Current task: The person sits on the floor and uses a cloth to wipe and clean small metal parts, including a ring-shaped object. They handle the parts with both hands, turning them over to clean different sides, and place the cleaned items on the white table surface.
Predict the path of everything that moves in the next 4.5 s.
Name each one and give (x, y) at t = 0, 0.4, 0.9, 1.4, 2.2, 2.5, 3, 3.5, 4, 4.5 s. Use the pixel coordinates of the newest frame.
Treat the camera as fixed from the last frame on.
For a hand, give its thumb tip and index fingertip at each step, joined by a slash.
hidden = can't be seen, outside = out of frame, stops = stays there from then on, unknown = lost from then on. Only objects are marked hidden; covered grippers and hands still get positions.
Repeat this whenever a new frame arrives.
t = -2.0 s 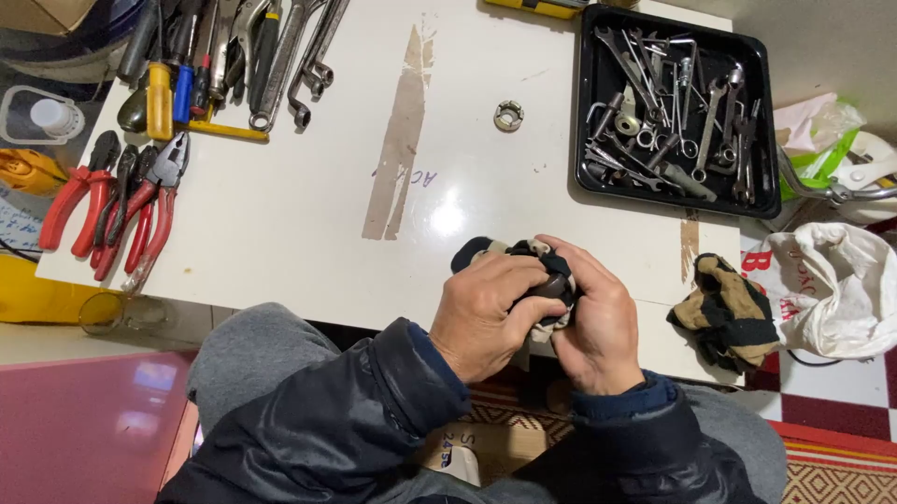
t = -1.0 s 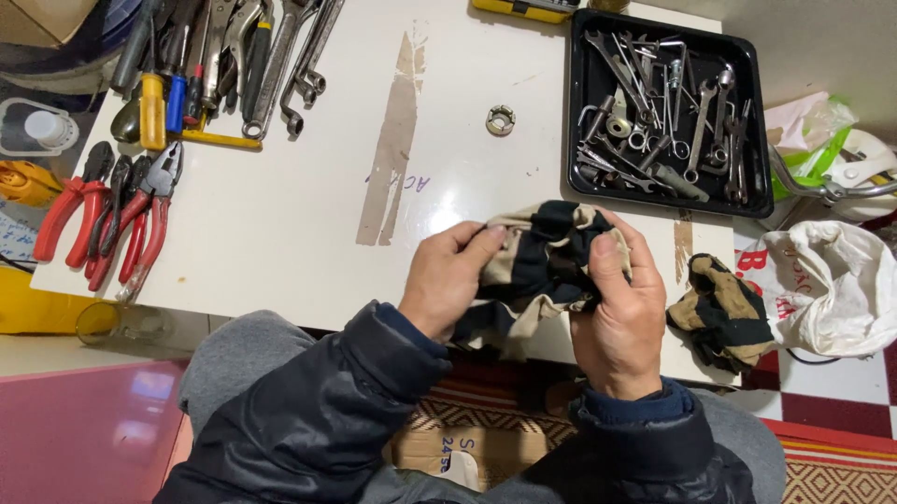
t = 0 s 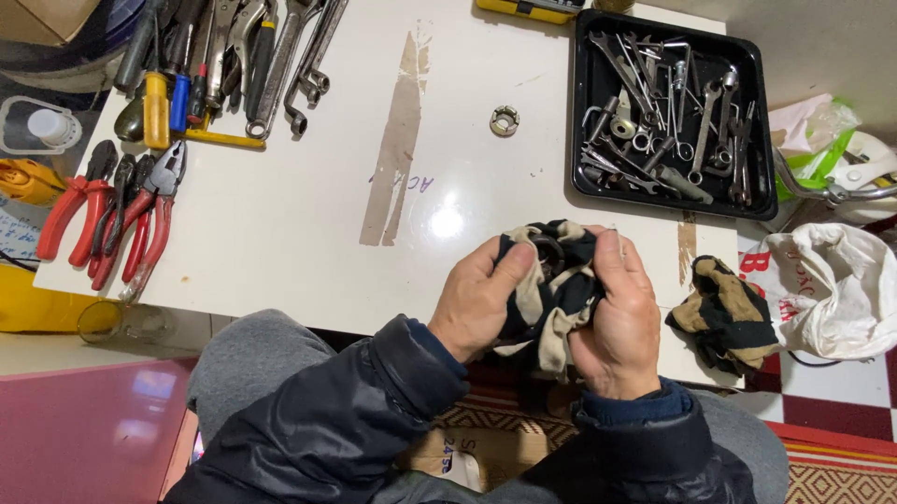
black and beige striped cloth: (549, 290) (527, 298) (524, 308) (516, 317) (513, 306) (514, 294) (514, 308) (516, 315) (518, 319) (527, 322)
dark metal ring: (547, 255) hidden hidden hidden hidden hidden hidden hidden (511, 275) (513, 261)
left hand: (540, 243)/(541, 268) (519, 241)/(540, 238) (526, 252)/(532, 261) (514, 247)/(525, 270) (507, 241)/(511, 277) (506, 237)/(509, 273) (514, 236)/(514, 276) (514, 239)/(516, 278) (523, 234)/(535, 265) (512, 227)/(527, 279)
right hand: (612, 233)/(582, 230) (532, 268)/(539, 242) (530, 264)/(532, 249) (533, 253)/(526, 253) (540, 264)/(534, 268) (533, 278)/(524, 280) (546, 269)/(536, 276) (541, 260)/(540, 271) (544, 271)/(541, 236) (539, 278)/(535, 249)

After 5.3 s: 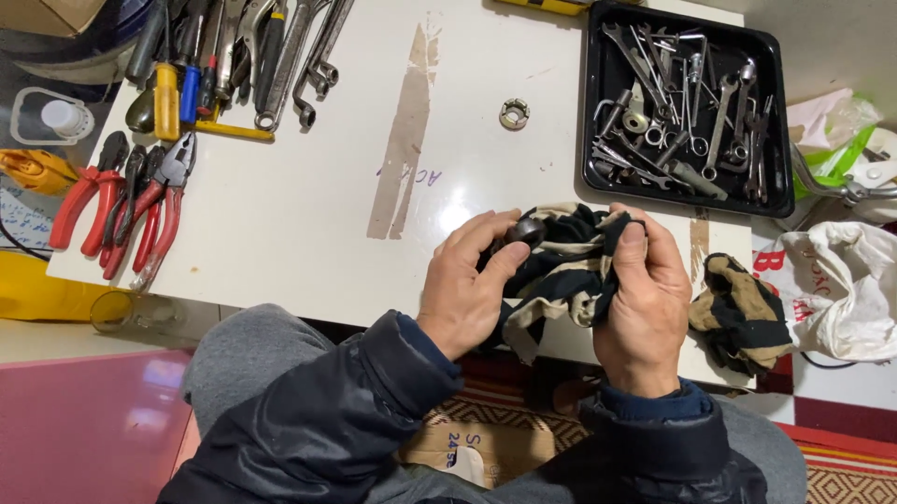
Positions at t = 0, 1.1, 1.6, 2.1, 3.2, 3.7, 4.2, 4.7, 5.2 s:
black and beige striped cloth: (561, 273) (539, 288) (542, 293) (562, 263) (583, 276) (585, 285) (585, 287) (590, 279) (555, 241)
dark metal ring: (526, 232) hidden hidden hidden (560, 223) (557, 245) (558, 246) (568, 231) (570, 239)
left hand: (522, 242)/(520, 228) (522, 266)/(544, 247) (523, 266)/(533, 248) (547, 239)/(566, 232) (556, 224)/(557, 221) (561, 247)/(567, 245) (569, 256)/(572, 252) (563, 240)/(560, 226) (554, 237)/(550, 227)
right hand: (637, 228)/(624, 212) (559, 223)/(538, 243) (563, 225)/(536, 244) (585, 198)/(565, 203) (636, 196)/(590, 218) (592, 217)/(591, 219) (586, 236)/(598, 229) (618, 208)/(619, 210) (593, 229)/(560, 193)

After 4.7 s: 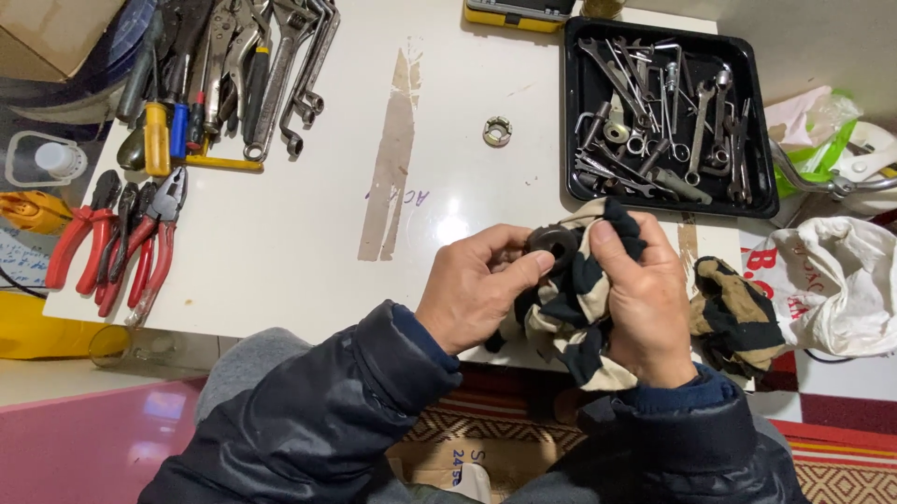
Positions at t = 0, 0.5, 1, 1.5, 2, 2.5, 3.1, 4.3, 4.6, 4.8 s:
black and beige striped cloth: (577, 294) (538, 260) (552, 288) (542, 287) (559, 286) (561, 298) (590, 281) (551, 284) stops
dark metal ring: (552, 248) (554, 256) (555, 263) (550, 258) (545, 253) (549, 269) (556, 264) hidden hidden hidden
left hand: (547, 257)/(545, 243) (538, 255)/(533, 245) (556, 275)/(554, 252) (534, 268)/(535, 262) (550, 250)/(548, 236) (547, 266)/(551, 257) (550, 260)/(552, 257) (537, 235)/(556, 227) (538, 231)/(558, 232) (555, 242)/(573, 241)
right hand: (600, 222)/(601, 224) (573, 247)/(540, 212) (575, 235)/(548, 243) (556, 240)/(533, 217) (603, 234)/(575, 212) (579, 237)/(564, 234) (631, 221)/(626, 222) (551, 261)/(557, 247) (553, 262)/(553, 256) (566, 240)/(567, 232)

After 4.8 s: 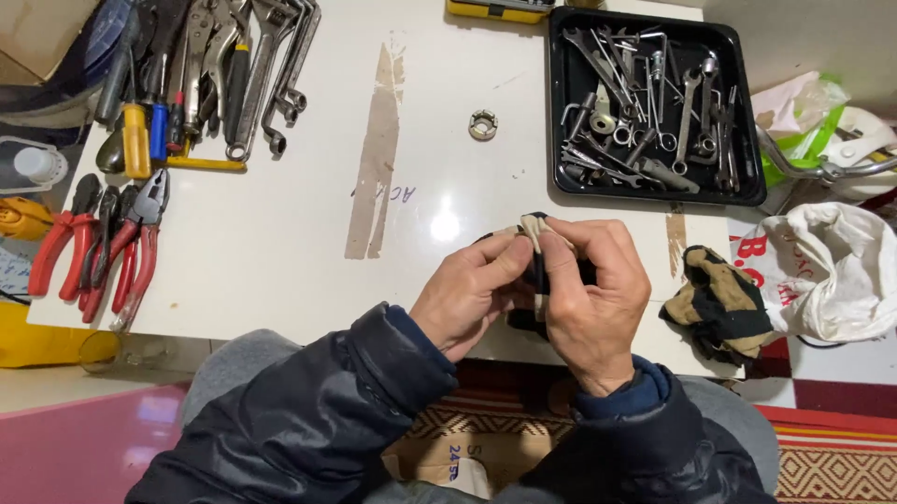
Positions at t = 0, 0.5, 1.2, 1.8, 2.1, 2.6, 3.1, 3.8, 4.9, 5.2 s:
black and beige striped cloth: (533, 273) (525, 282) (560, 276) (534, 283) (532, 283) (550, 284) (534, 287) (529, 290) (542, 295) (538, 295)
dark metal ring: hidden hidden (539, 257) (539, 252) (539, 250) (539, 246) (527, 238) (520, 233) (533, 244) (535, 241)
left hand: (538, 234)/(557, 233) (525, 226)/(542, 220) (522, 231)/(557, 240) (536, 239)/(547, 220) (535, 240)/(541, 218) (545, 244)/(550, 217) (520, 232)/(531, 211) (522, 237)/(518, 205) (541, 259)/(539, 219) (542, 253)/(543, 214)
right hand: (549, 233)/(549, 224) (531, 254)/(529, 249) (577, 227)/(573, 217) (548, 244)/(544, 245) (545, 248)/(541, 243) (565, 224)/(556, 220) (554, 237)/(546, 233) (550, 249)/(540, 249) (554, 246)/(553, 223) (555, 243)/(553, 231)

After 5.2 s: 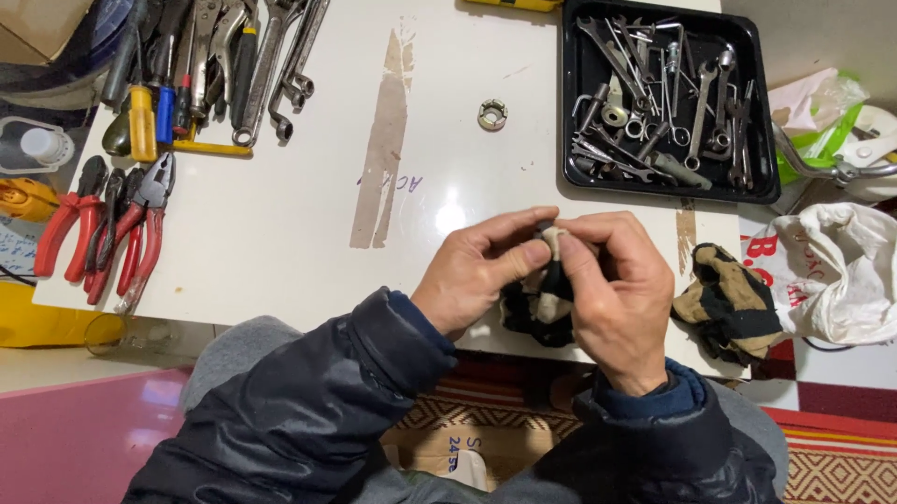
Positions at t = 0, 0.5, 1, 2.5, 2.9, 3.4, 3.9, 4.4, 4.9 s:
black and beige striped cloth: (544, 287) (545, 280) (552, 249) (545, 270) (575, 258) (552, 274) (543, 268) (546, 278) (546, 283)
left hand: (548, 244)/(551, 206) (544, 233)/(556, 209) (533, 220)/(555, 213) (546, 229)/(574, 222) (538, 223)/(567, 213) (546, 245)/(571, 232) (540, 231)/(561, 200) (535, 232)/(555, 204) (536, 242)/(556, 220)
right hand: (562, 235)/(561, 222) (555, 225)/(557, 214) (562, 237)/(557, 225) (578, 206)/(570, 244) (640, 190)/(595, 180) (583, 194)/(560, 238) (563, 217)/(564, 179) (579, 204)/(567, 191) (562, 210)/(554, 211)

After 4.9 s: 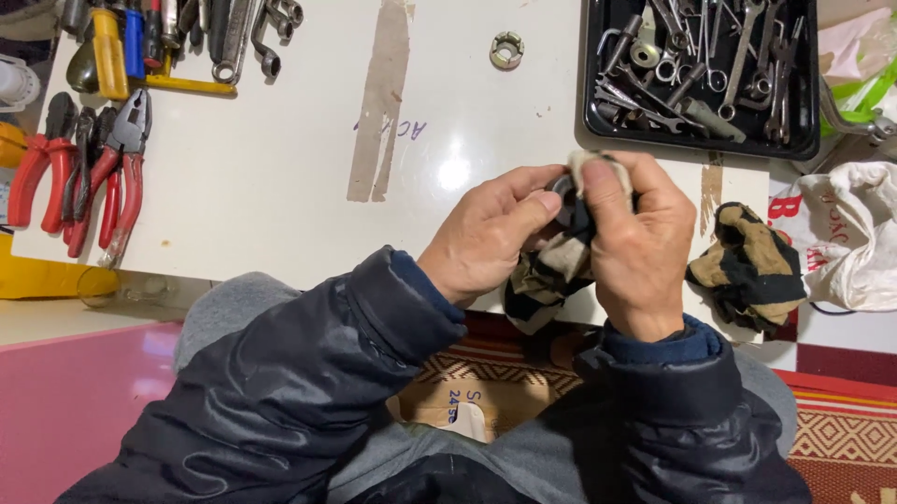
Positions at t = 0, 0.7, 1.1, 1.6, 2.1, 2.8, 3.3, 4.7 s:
black and beige striped cloth: (563, 245) (568, 246) (624, 212) (569, 218) (562, 223) (589, 263) (582, 264) (556, 256)
dark metal ring: (563, 199) (559, 199) (556, 189) hidden hidden (577, 209) (560, 225) hidden
left hand: (554, 199)/(576, 175) (555, 217)/(562, 184) (544, 183)/(556, 157) (555, 193)/(571, 158) (557, 187)/(583, 157) (562, 187)/(597, 180) (553, 195)/(578, 196) (544, 177)/(564, 168)
right hand: (587, 163)/(577, 165) (592, 173)/(581, 194) (718, 149)/(717, 111) (600, 169)/(594, 140) (570, 197)/(573, 145) (607, 193)/(620, 168) (574, 205)/(583, 178) (568, 213)/(565, 199)

